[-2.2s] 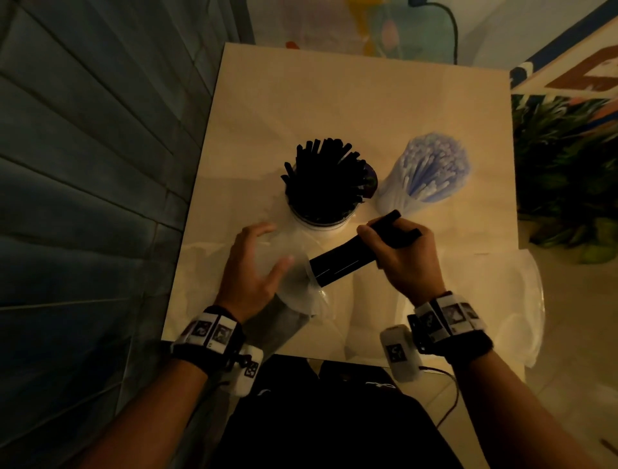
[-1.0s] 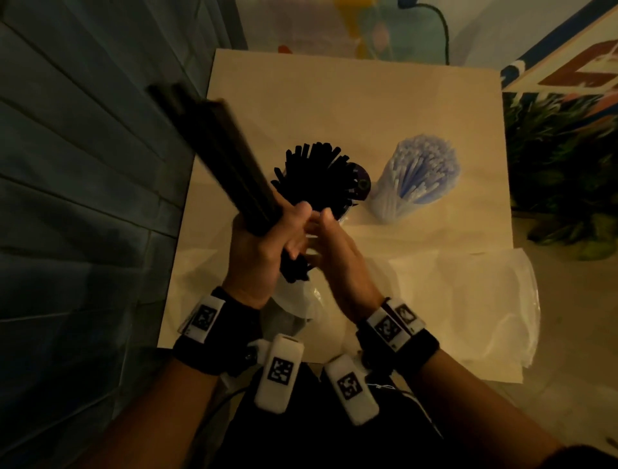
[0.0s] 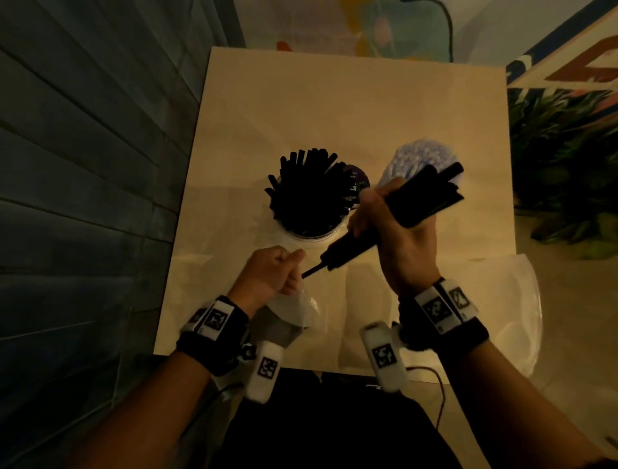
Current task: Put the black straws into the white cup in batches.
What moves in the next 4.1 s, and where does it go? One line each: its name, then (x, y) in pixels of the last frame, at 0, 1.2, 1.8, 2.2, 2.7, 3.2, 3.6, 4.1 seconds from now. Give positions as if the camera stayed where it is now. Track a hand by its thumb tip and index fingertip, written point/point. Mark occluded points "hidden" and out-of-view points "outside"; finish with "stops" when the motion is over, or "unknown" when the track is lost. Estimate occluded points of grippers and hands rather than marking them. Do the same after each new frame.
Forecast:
clear plastic bag of black straws: (288, 314) (288, 314) (288, 314) (288, 314) (267, 313) (259, 315) (264, 319) (272, 318)
single black straw: (322, 264) (322, 264) (322, 264) (322, 264) (325, 255) (319, 271) (320, 297) (324, 301)
left hand: (305, 250)/(300, 271) (321, 224)/(295, 166) (319, 216)/(285, 159) (255, 268)/(229, 226) (264, 302)/(264, 295) (258, 299)/(262, 283) (276, 295)/(281, 276) (274, 292)/(280, 274)
right hand: (359, 191)/(365, 212) (307, 229)/(333, 167) (304, 220)/(338, 154) (339, 269)/(343, 272) (304, 263)/(300, 273) (311, 289)/(309, 298) (294, 310)/(302, 317) (297, 316)/(298, 316)

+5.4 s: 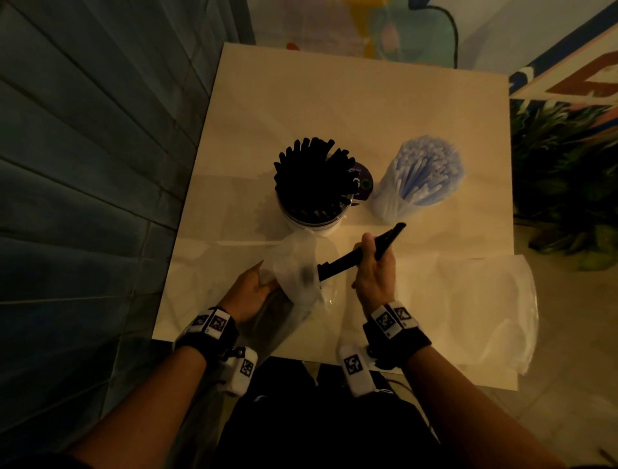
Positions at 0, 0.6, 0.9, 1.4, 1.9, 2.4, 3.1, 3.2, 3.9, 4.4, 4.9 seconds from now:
clear plastic bag of black straws: (286, 290) (278, 293) (288, 295) (288, 295) (288, 295) (288, 295) (288, 295) (288, 295) (288, 295) (275, 297) (267, 301)
bundle of black straws: (355, 256) (400, 226) (397, 207) (348, 235) (363, 230) (362, 151) hidden hidden hidden hidden hidden
left hand: (283, 275)/(288, 261) (267, 285)/(261, 258) (272, 234)/(285, 242) (302, 245)/(322, 265) (315, 254)/(320, 271) (302, 227)/(274, 208) (325, 207)/(295, 157) (329, 204)/(300, 155) (249, 262)/(242, 236) (275, 283)/(281, 284) (275, 284)/(280, 277)
right hand: (366, 234)/(358, 245) (421, 170)/(419, 186) (438, 137)/(423, 153) (332, 193)/(346, 171) (347, 195)/(360, 223) (332, 131)/(337, 150) (310, 216)/(327, 153) (308, 215)/(327, 153) (350, 235)/(345, 237) (303, 276)/(312, 298) (288, 284)/(292, 293)

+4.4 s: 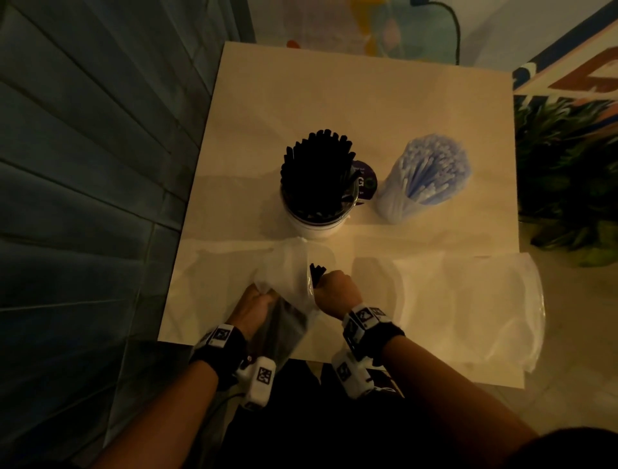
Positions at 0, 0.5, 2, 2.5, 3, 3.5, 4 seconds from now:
clear plastic bag of black straws: (285, 300) (277, 304) (290, 293) (298, 286) stops
bundle of black straws: (318, 276) (314, 274) (354, 256) (424, 213) (361, 229) (420, 159) hidden
left hand: (281, 284)/(287, 285) (281, 285)/(286, 278) (283, 273)/(286, 262) (269, 255)/(259, 231) (312, 243)/(329, 251) (291, 211)/(281, 215) (335, 218)/(294, 161)
right hand: (309, 277)/(318, 298) (294, 284)/(298, 293) (370, 222)/(365, 229) (475, 159)/(466, 179) (359, 181)/(379, 154) (406, 123)/(410, 140) (328, 193)/(362, 132)

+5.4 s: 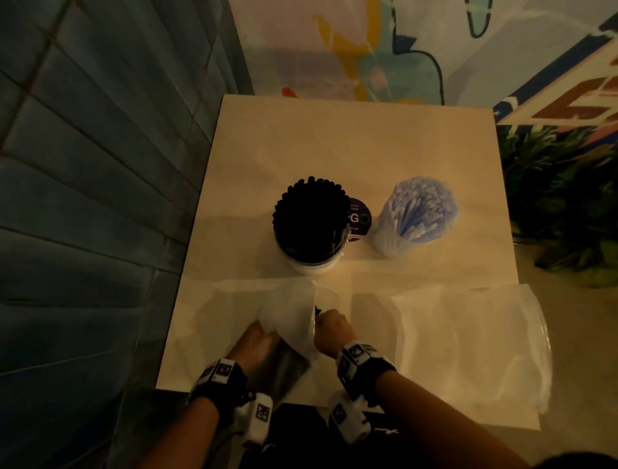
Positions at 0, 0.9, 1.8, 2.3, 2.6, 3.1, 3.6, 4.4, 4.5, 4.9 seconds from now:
clear plastic bag of black straws: (288, 334) (303, 344) (293, 332) (276, 329) (289, 331) (289, 331) (289, 331) (286, 343) (295, 345) (297, 344)
bundle of black straws: hidden (341, 304) (351, 300) (392, 225) (381, 196) hidden hidden hidden hidden hidden
left hand: (283, 328)/(285, 320) (298, 337)/(303, 325) (283, 319)/(278, 321) (247, 320)/(246, 287) (276, 289)/(259, 253) (309, 265)/(275, 218) (321, 235)/(288, 199) (281, 340)/(273, 332) (281, 336)/(285, 331) (285, 335)/(293, 320)
right hand: (314, 325)/(315, 332) (332, 293)/(322, 307) (356, 262)/(356, 277) (411, 161)/(421, 190) (393, 140)/(388, 169) (322, 256)/(353, 189) (308, 237)/(329, 192) (316, 339)/(315, 341) (318, 350)/(325, 327) (319, 353)/(327, 351)

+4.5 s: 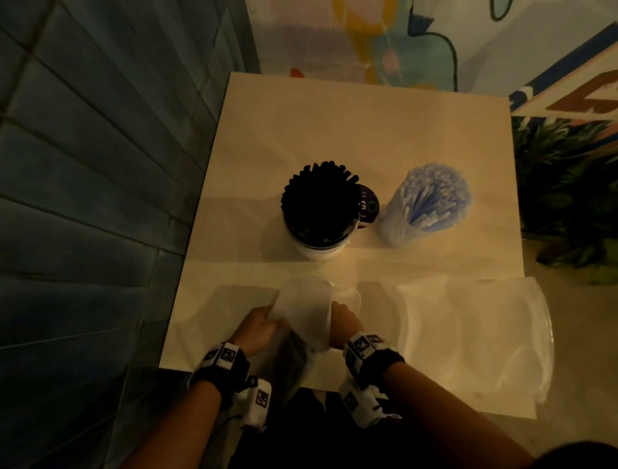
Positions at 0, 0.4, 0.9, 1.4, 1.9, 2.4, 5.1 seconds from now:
clear plastic bag of black straws: (299, 329) (302, 328) (302, 328) (289, 322) (294, 317) (294, 317) (314, 330)
bundle of black straws: hidden hidden (345, 299) (364, 288) (418, 217) (381, 183) hidden
left hand: (285, 320)/(289, 315) (290, 319)/(299, 304) (288, 317)/(292, 303) (282, 307)/(272, 302) (285, 262)/(248, 219) (335, 238)/(280, 175) (296, 315)/(305, 306)
right hand: (322, 335)/(329, 313) (322, 338)/(330, 337) (319, 298)/(320, 303) (383, 251)/(380, 265) (447, 160)/(456, 188) (354, 164)/(357, 174) (330, 308)/(323, 304)

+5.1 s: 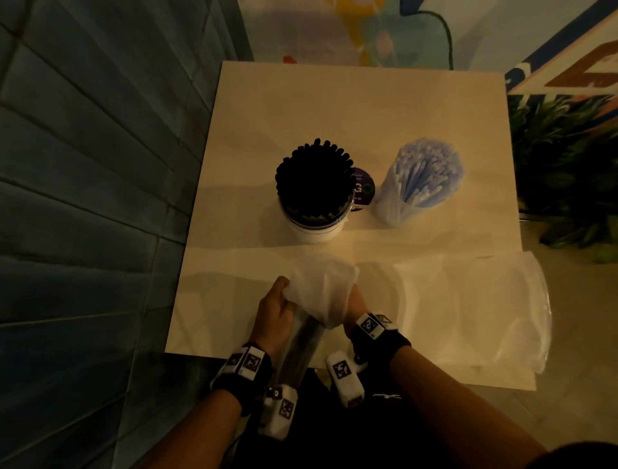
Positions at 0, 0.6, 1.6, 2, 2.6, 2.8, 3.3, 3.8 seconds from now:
clear plastic bag of black straws: (311, 308) (298, 299) (291, 293) stops
bundle of black straws: hidden (359, 268) (375, 151) (360, 117) (346, 122) (331, 145) hidden hidden
left hand: (294, 295)/(302, 285) (282, 288)/(280, 278) (313, 210)/(269, 165) (331, 207)/(292, 152) (327, 195)/(285, 147) (328, 189)/(290, 148) (325, 194)/(280, 147) (323, 201)/(288, 151)
right hand: (328, 288)/(321, 285) (382, 225)/(373, 238) (388, 66)/(393, 101) (333, 62)/(343, 89) (319, 89)/(330, 111) (303, 124)/(318, 145) (325, 163)/(320, 153) (311, 204)/(328, 149)

